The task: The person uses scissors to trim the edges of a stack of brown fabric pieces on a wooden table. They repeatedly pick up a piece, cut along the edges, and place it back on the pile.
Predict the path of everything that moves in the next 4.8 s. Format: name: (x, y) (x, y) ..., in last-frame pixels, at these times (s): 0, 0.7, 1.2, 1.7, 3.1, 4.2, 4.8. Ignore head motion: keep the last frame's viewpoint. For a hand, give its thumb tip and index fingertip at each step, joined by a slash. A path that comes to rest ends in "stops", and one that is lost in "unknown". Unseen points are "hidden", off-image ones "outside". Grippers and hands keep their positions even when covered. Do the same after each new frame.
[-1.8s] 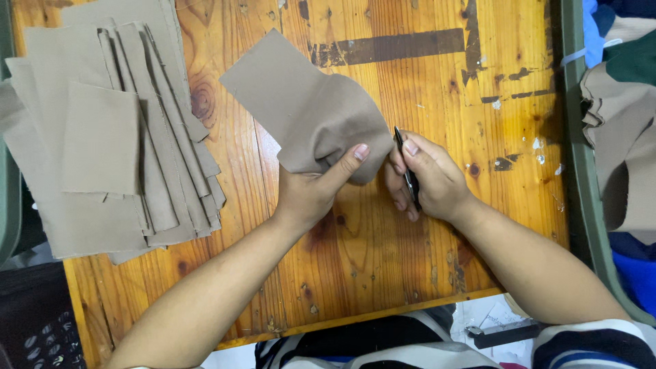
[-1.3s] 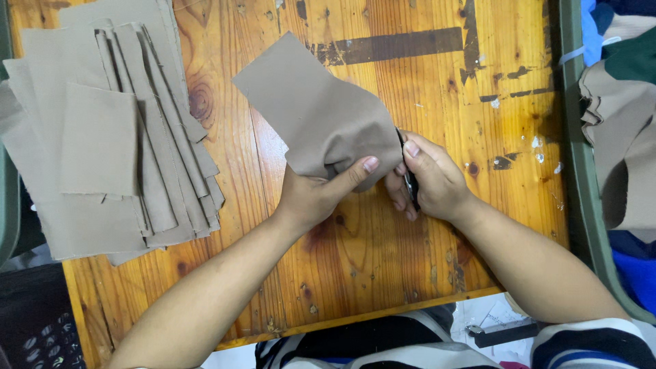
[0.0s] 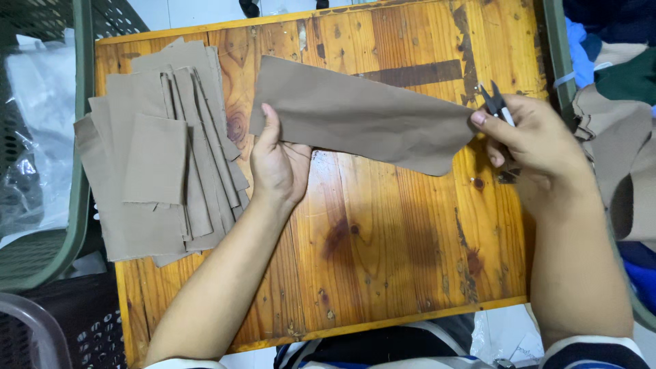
black thread snips: (498, 109) (452, 129) (442, 135) (441, 135) (552, 122) (488, 118) (479, 119)
brown fabric piece: (361, 116) (382, 147) (375, 145) (380, 150) (514, 150) (417, 141) (411, 170)
left hand: (264, 106)/(286, 87) (406, 190)/(401, 129) (381, 166)/(381, 161) (409, 185)/(406, 174) (318, 129)/(319, 97) (382, 194)/(387, 155) (396, 192)/(398, 147)
right hand: (472, 116)/(482, 128) (426, 154)/(432, 116) (424, 164)/(429, 116) (423, 155)/(426, 118) (526, 127)/(552, 69) (448, 143)/(483, 79) (439, 165)/(459, 87)

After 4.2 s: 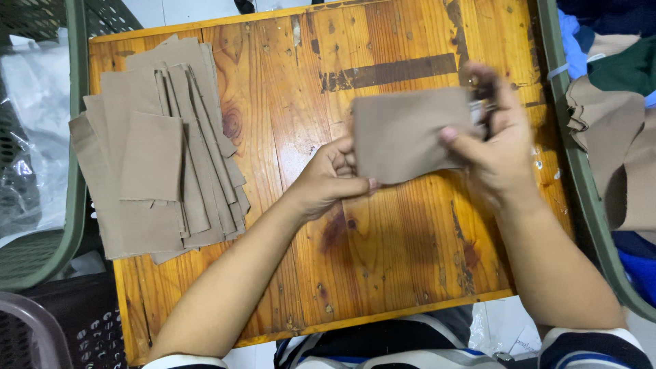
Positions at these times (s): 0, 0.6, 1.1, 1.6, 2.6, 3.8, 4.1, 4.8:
black thread snips: (479, 109) (470, 110) (481, 103) (473, 123) (396, 194) (465, 137) (466, 127) (443, 140)
brown fabric piece: (410, 133) (404, 163) (407, 143) (371, 149) (364, 135) (384, 129) (390, 132) (379, 164)
left hand: (376, 187)/(381, 149) (390, 184)/(392, 140) (366, 153)/(380, 139) (356, 139)/(363, 133) (360, 150)/(368, 129) (363, 152)/(363, 129) (345, 138)/(362, 120) (345, 131)/(375, 120)
right hand: (441, 135)/(474, 70) (432, 157)/(450, 79) (432, 133)/(483, 63) (427, 148)/(450, 129) (378, 156)/(392, 180) (415, 133)/(451, 137) (386, 150)/(430, 120) (380, 176)/(403, 185)

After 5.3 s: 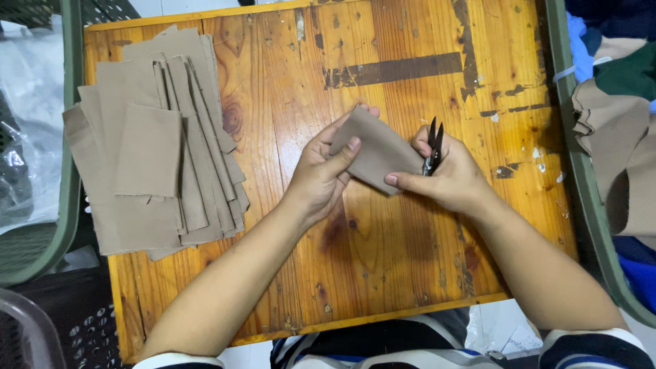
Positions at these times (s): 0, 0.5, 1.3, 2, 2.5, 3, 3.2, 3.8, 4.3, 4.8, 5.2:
black thread snips: (434, 149) (468, 121) (279, 165) (236, 164) (460, 218) (408, 222) (424, 218) (418, 210) (225, 149) (233, 121) (249, 119)
brown fabric piece: (377, 151) (411, 163) (165, 209) (52, 191) (115, 181) (129, 169) (139, 168) (145, 179) stops
left hand: (360, 136)/(361, 106) (395, 170)/(396, 149) (163, 217)/(158, 210) (144, 185)/(76, 137) (187, 187)/(180, 139) (161, 117)/(145, 121) (163, 113)/(157, 117) (282, 187)/(278, 186) (147, 148)/(145, 120) (149, 149)/(150, 121) (157, 150)/(156, 124)
right hand: (390, 180)/(427, 157) (394, 154)/(449, 133) (226, 199)/(276, 175) (197, 171)/(231, 178) (425, 209)/(457, 233) (378, 225)/(409, 236) (389, 218)/(422, 234) (380, 212)/(417, 228) (201, 173)/(227, 161) (207, 147)/(231, 138) (220, 123)/(242, 126)

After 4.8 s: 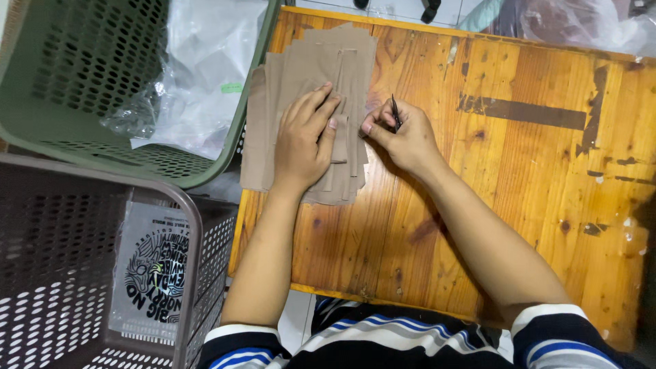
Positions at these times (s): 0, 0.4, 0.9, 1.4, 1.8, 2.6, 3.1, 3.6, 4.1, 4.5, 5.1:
black thread snips: (395, 116) (410, 119) (413, 173) (496, 145) (544, 180) (519, 229) (489, 223) (481, 223) (474, 223) (468, 223) hidden
brown fabric piece: (313, 138) (313, 138) (312, 143) (355, 191) (436, 258) (457, 253) (455, 262) (453, 257) (460, 262) stops
left hand: (332, 119)/(340, 99) (337, 121)/(343, 102) (341, 122)/(347, 102) (360, 157)/(360, 158) (464, 249)/(475, 233) (472, 207)/(476, 216) (475, 210)/(479, 217) (472, 211)/(476, 216) (485, 207)/(488, 216) stops
right hand: (362, 129)/(390, 129) (383, 114)/(404, 123) (400, 171)/(412, 177) (454, 140)/(488, 158) (501, 172)/(541, 187) (507, 240)/(476, 217) (489, 234)/(459, 217) (472, 224)/(453, 220) stops

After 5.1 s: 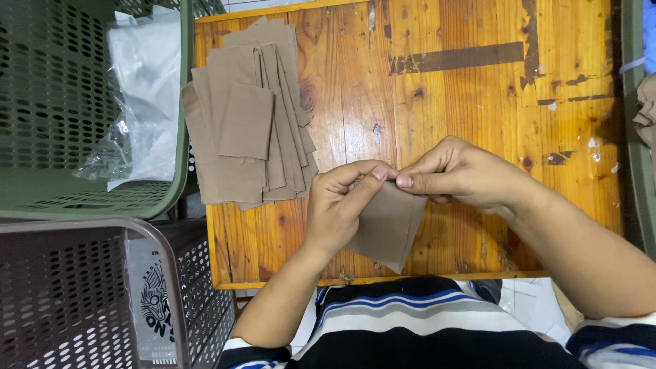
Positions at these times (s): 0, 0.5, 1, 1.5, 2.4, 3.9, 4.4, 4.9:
black thread snips: hidden hidden (424, 170) (436, 164) (288, 114) (265, 166) (268, 178) (270, 183)
brown fabric piece: (386, 225) (388, 226) (379, 209) (389, 189) (184, 133) (168, 141) (177, 140) (185, 139)
left hand: (386, 164)/(398, 173) (391, 167)/(402, 173) (361, 151)/(376, 152) (377, 199)/(378, 152) (181, 139)/(179, 135) (166, 147)/(166, 138) (175, 145)/(176, 141) (185, 144)/(185, 141)
right hand: (400, 186)/(388, 188) (401, 190)/(388, 192) (401, 195)/(395, 176) (400, 181)/(425, 186) (275, 121)/(276, 114) (268, 168)/(248, 166) (269, 175)/(251, 177) (262, 185)/(258, 177)

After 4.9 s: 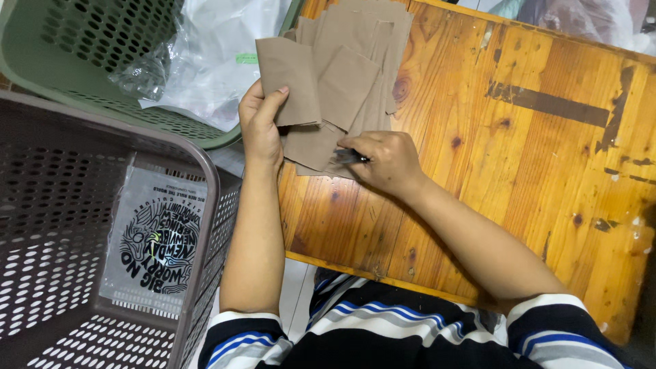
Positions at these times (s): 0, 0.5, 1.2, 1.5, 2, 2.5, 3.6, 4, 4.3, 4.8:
black thread snips: (351, 157) (388, 144) (542, 99) (466, 92) (500, 37) (371, 47) (384, 42) (369, 48) stops
brown fabric piece: (289, 81) (332, 104) stops
left hand: (286, 87)/(285, 84) (333, 107)/(320, 88) (364, 116)/(360, 69) (366, 117)/(362, 69) (362, 116)/(360, 69) (362, 116)/(363, 70) (344, 34)/(342, 37) (338, 29)/(338, 29) stops
right hand: (340, 156)/(341, 146) (375, 148)/(374, 137) (525, 98)/(535, 93) (434, 86)/(440, 81) (484, 20)/(476, 26) (359, 50)/(355, 39) (385, 42)/(386, 35) (360, 52)/(363, 38) (355, 49)/(357, 40) (356, 48)/(356, 46)

